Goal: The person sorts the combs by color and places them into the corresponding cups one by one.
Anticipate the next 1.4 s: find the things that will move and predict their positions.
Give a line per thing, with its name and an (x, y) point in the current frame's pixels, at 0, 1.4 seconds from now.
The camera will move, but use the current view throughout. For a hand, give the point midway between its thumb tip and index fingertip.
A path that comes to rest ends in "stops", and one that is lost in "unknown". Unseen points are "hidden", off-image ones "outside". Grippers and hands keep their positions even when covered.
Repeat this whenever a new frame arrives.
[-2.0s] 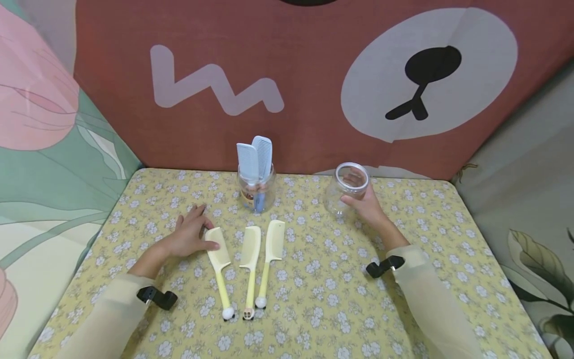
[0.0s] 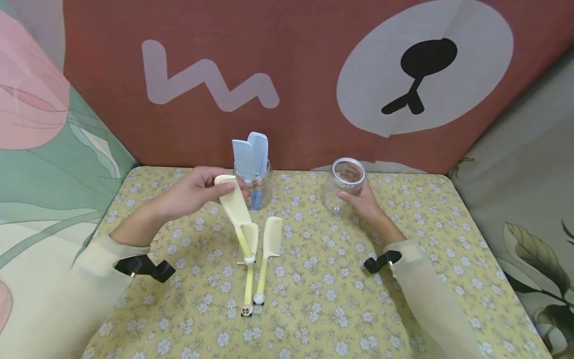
pale yellow comb: (237, 218) (335, 137)
left hand: (242, 189) (350, 98)

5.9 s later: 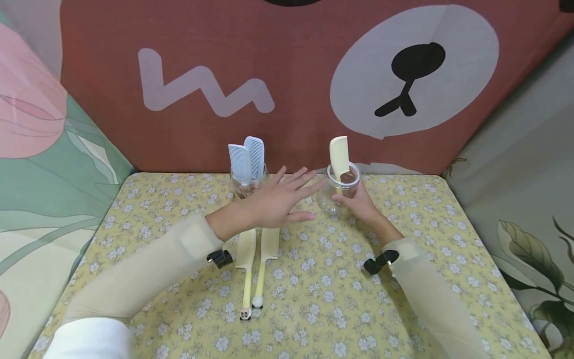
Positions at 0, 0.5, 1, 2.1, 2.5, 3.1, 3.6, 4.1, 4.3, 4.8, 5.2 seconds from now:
pale yellow comb: (248, 270) (248, 270) (248, 270) (246, 271) (242, 271) (236, 259) (234, 243) (242, 238) (246, 231) (263, 197) (291, 168)
left hand: (323, 200) (292, 223) (267, 231) (254, 241) (246, 243) (239, 228) (238, 213) (249, 208) (254, 201) (275, 169) (303, 137)

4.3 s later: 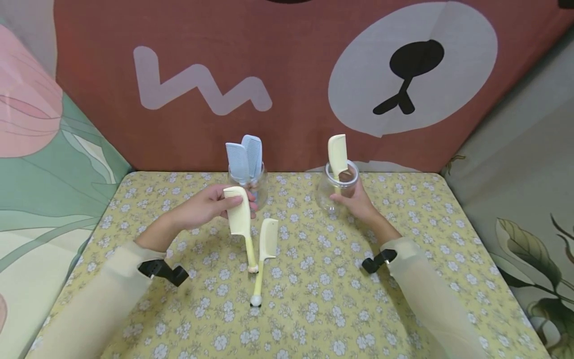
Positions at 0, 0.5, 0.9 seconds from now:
pale yellow comb: (244, 230) (260, 197) (289, 167)
left hand: (252, 200) (272, 168) (301, 136)

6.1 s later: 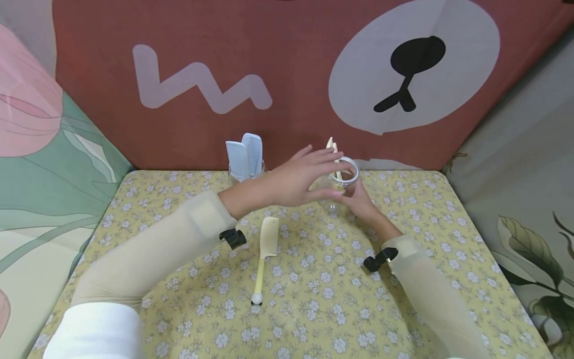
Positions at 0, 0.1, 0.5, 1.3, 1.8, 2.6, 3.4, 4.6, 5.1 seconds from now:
pale yellow comb: (264, 258) (264, 258) (264, 258) (264, 258) (264, 258) (265, 257) (266, 255) (266, 235) (275, 201)
left hand: (348, 182) (344, 186) (322, 208) (285, 224) (275, 226) (277, 226) (277, 228) (280, 197) (289, 163)

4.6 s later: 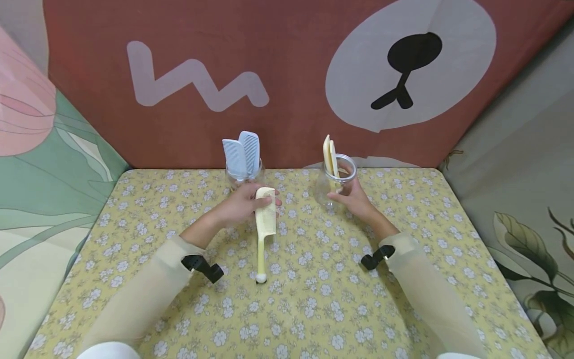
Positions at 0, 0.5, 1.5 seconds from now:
pale yellow comb: (264, 233) (272, 199) (334, 137)
left hand: (277, 195) (287, 161) (354, 91)

